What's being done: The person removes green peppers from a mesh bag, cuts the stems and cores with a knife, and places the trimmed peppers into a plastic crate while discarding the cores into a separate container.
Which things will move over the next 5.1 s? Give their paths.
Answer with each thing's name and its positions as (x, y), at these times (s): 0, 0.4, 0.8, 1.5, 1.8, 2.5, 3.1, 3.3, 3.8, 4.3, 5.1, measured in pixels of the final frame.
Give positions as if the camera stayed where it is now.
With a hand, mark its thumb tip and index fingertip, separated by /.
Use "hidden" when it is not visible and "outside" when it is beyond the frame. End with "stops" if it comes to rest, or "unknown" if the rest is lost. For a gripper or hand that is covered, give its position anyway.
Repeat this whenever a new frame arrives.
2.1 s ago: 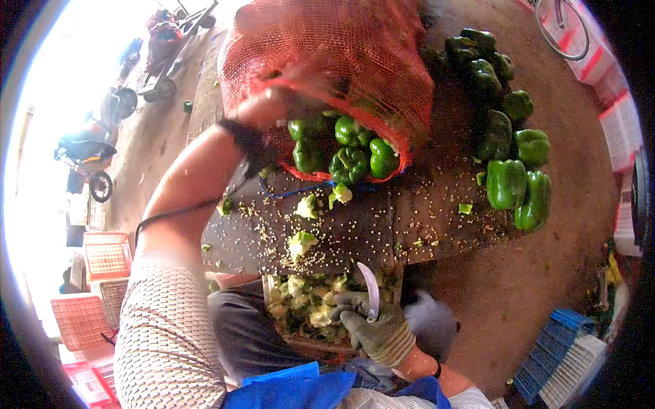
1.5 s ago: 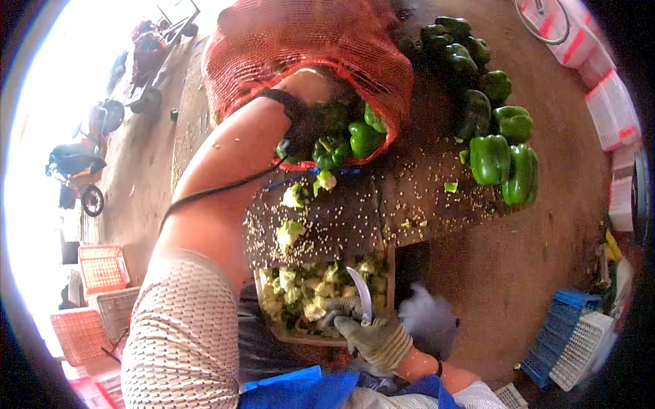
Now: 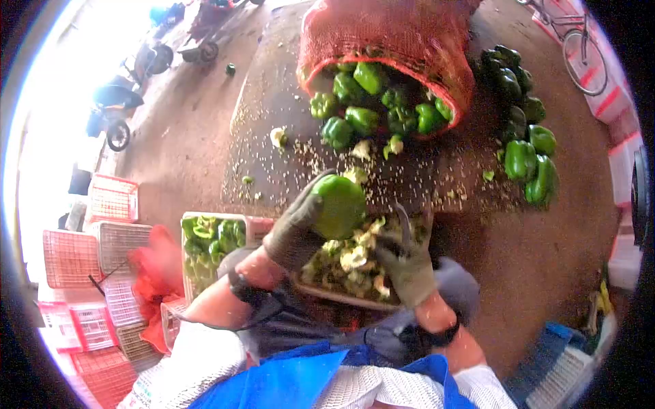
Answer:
curved knife: (405, 230) (379, 243) (328, 228) (321, 222) (333, 213) (367, 190) (389, 187) (408, 181) hidden hidden (398, 202)
green bell pepper: (338, 206) (345, 255) (290, 212) (284, 188) (269, 156) (347, 192) (351, 214) (368, 208) (385, 210) (359, 216) (380, 221)
green pepper piece: hidden hidden hidden hidden hidden hidden (330, 186) (300, 166) hidden hidden hidden
left hand: (323, 198)/(336, 174) (349, 288)/(349, 215) (304, 250)/(293, 175) (264, 183)/(289, 159) (243, 145)/(271, 138) (343, 197)/(343, 169) (326, 166)/(351, 168) (279, 146)/(309, 145) (160, 272)/(165, 268) (220, 256)/(198, 259) (364, 252)/(368, 224)
right hand: (376, 260)/(373, 236) (342, 267)/(351, 228) (315, 254)/(316, 212) (307, 233)/(307, 226) (317, 241)/(315, 212) (337, 214)/(352, 175) (350, 215)/(365, 174) (379, 212)/(375, 192) (396, 238)/(393, 223) (371, 227)/(370, 218) (367, 219)/(372, 210)

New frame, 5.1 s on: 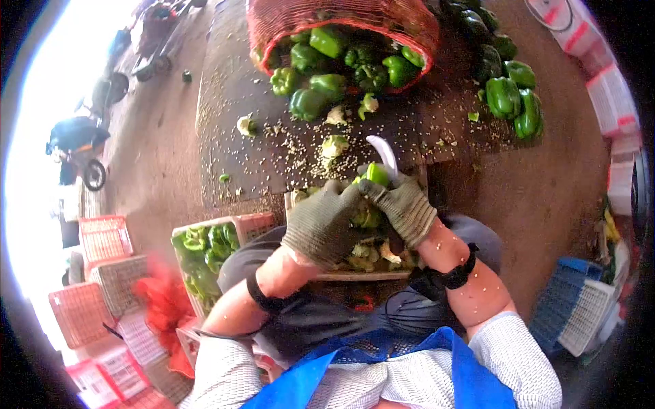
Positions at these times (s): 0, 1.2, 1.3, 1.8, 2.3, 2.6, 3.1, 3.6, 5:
curved knife: (388, 160) (357, 171) (357, 169) (364, 186) (390, 158) (385, 162) (406, 160) (422, 146) (289, 265)
green bell pepper: (372, 184) (340, 195) (340, 189) (351, 221) (365, 188) (364, 191) (388, 183) (390, 180) hidden
pale pepper core: hidden hidden hidden hidden (300, 165) (286, 158) (284, 140) (289, 119) (289, 119)
left hand: (364, 222)/(360, 190) (353, 225)/(346, 200) (354, 222)/(347, 196) (345, 264)/(366, 228) (321, 178)/(313, 167) (305, 167)/(293, 146) (275, 139)/(267, 138) (265, 125)/(273, 123) (240, 265)/(223, 257)
right hand: (358, 185)/(361, 175) (328, 195)/(335, 171) (329, 197)/(333, 172) (339, 232)/(336, 198) (356, 188)/(365, 148) (353, 196)/(360, 157) (373, 197)/(380, 144) (382, 187)/(380, 140) (273, 294)/(279, 262)

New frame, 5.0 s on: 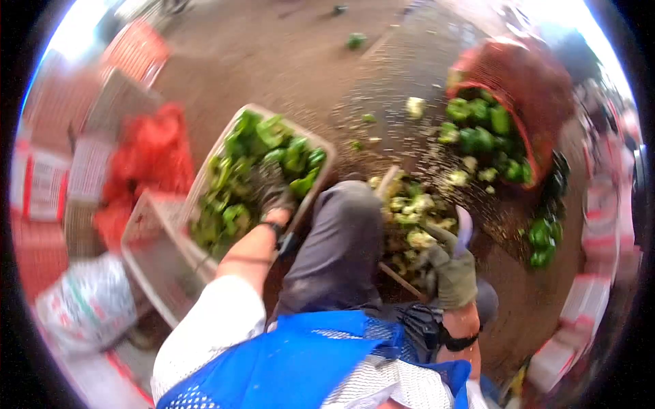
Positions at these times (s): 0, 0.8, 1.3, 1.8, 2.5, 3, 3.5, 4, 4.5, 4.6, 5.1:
curved knife: (464, 231) (495, 224) (497, 229) (481, 219) (494, 221) (500, 225) (493, 240) (512, 228) (519, 242) (518, 243) (504, 235)
round green bell pepper: hidden hidden (485, 206) (491, 203) (488, 178) (483, 223) (475, 247) (490, 220) (501, 231) (500, 234) (490, 238)
left hand: (283, 188)/(273, 169) (478, 155)/(475, 141) (488, 233)/(496, 191) (495, 230)/(499, 189) (504, 189)/(493, 162) (474, 237)/(479, 211) (462, 251)/(476, 232) (489, 240)/(479, 205) (495, 256)/(506, 216) (488, 258)/(507, 219) (480, 244)/(487, 223)
right hand: (430, 244)/(434, 223) (485, 224)/(487, 208) (487, 232)/(485, 224) (466, 226)/(467, 216) (477, 221)/(475, 208) (490, 227)/(493, 205) (478, 246)/(474, 224) (507, 233)/(502, 208) (500, 252)/(507, 222) (502, 257)/(503, 223) (488, 251)/(487, 218)

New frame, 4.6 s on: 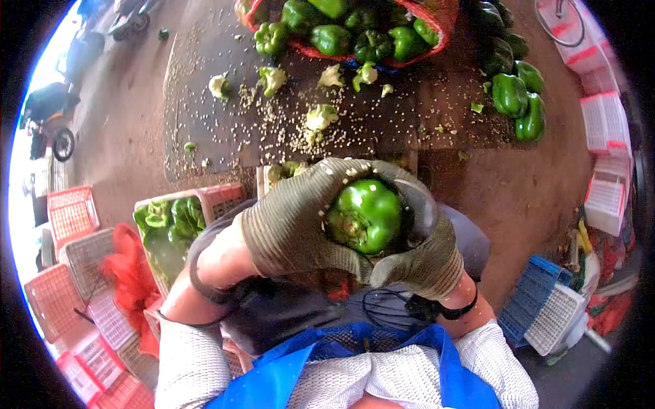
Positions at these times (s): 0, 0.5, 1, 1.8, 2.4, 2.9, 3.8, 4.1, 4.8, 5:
curved knife: (421, 211) (392, 196) (399, 194) (420, 190) (431, 213) (395, 283) (382, 181) (354, 143) (352, 164) (365, 158)
round green bell pepper: (364, 216) (364, 218) (366, 232) (362, 219) (340, 231) (266, 271) (307, 176) (298, 147) (303, 169) (301, 154)
left hand: (361, 270)/(373, 171) (353, 236)/(346, 194) (343, 228)/(337, 206) (368, 279)/(362, 154) (330, 322)/(327, 142) (259, 370)/(260, 164) (264, 185)/(297, 135) (239, 122)/(303, 109) (316, 217)/(304, 122) (311, 180)/(294, 115)
right hand: (365, 282)/(371, 181) (346, 265)/(356, 174) (346, 263)/(348, 185) (382, 245)/(348, 188) (314, 336)/(354, 147) (233, 348)/(310, 142) (254, 225)/(334, 128) (282, 187)/(326, 114) (295, 208)/(307, 134) (305, 213)/(327, 130)

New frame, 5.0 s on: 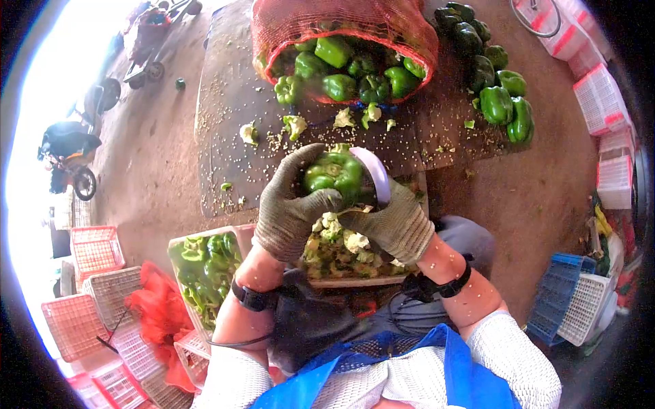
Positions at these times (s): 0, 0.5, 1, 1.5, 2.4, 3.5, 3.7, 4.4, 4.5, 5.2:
curved knife: (378, 176) (383, 179) (401, 173) (382, 190) (438, 147) (379, 183) (365, 191) (409, 176) (399, 179) (386, 179)
round green bell pepper: (333, 177) (360, 193) (375, 188) (369, 208) (397, 183) (364, 195) (336, 224) (384, 194) (375, 196) (363, 196)
left hand: (342, 193)/(323, 150) (332, 164)/(344, 174) (373, 190)/(358, 168) (385, 237)/(365, 176) (256, 141)/(309, 139) (175, 297)/(178, 299) (228, 244)/(259, 252) (362, 195)/(358, 170) (352, 200)/(349, 182) (347, 210)/(351, 183)
right hand: (339, 220)/(348, 159) (352, 218)/(365, 157) (367, 221)/(375, 146) (360, 229)/(367, 165) (398, 197)/(392, 153) (364, 212)/(374, 163) (334, 241)/(345, 170) (372, 229)/(388, 156) (368, 227)/(384, 158) (354, 233)/(361, 160)

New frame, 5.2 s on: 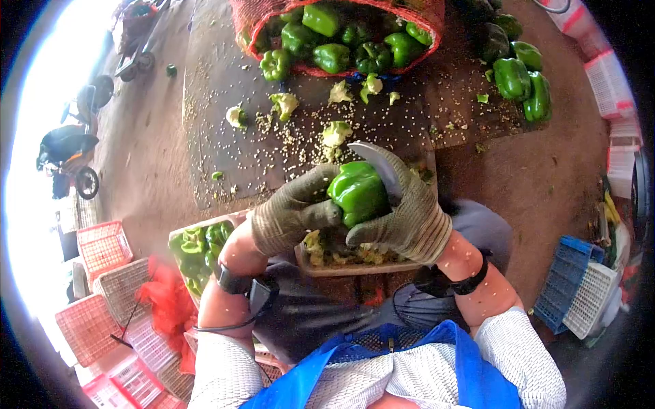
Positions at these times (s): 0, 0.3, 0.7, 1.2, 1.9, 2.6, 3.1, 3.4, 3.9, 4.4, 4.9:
curved knife: (386, 173) (384, 174) (366, 166) (359, 216) (328, 277) (351, 244) (415, 118) (443, 95) (416, 108) (376, 136) (386, 125)
round green bell pepper: (358, 192) (369, 195) (346, 191) (328, 248) hidden hidden hidden hidden hidden hidden hidden
left hand: (339, 211)/(346, 174) (357, 206)/(362, 182) (326, 197)/(329, 185) (337, 290)/(312, 249) (245, 268)/(241, 271) (365, 339)/(365, 318) (287, 46)/(291, 36) (310, 7)/outside (319, 4)/outside (309, 13)/(310, 11) (350, 47)/(337, 38)
right hand: (347, 240)/(355, 148) (350, 235)/(355, 160) (326, 224)/(336, 164) (345, 263)/(335, 193) (307, 296)/(308, 268) (292, 300)/(287, 259) (406, 156)/(392, 148) (437, 125)/(421, 115) (419, 133)/(405, 127) (377, 168)/(365, 155) (380, 163)/(373, 154)

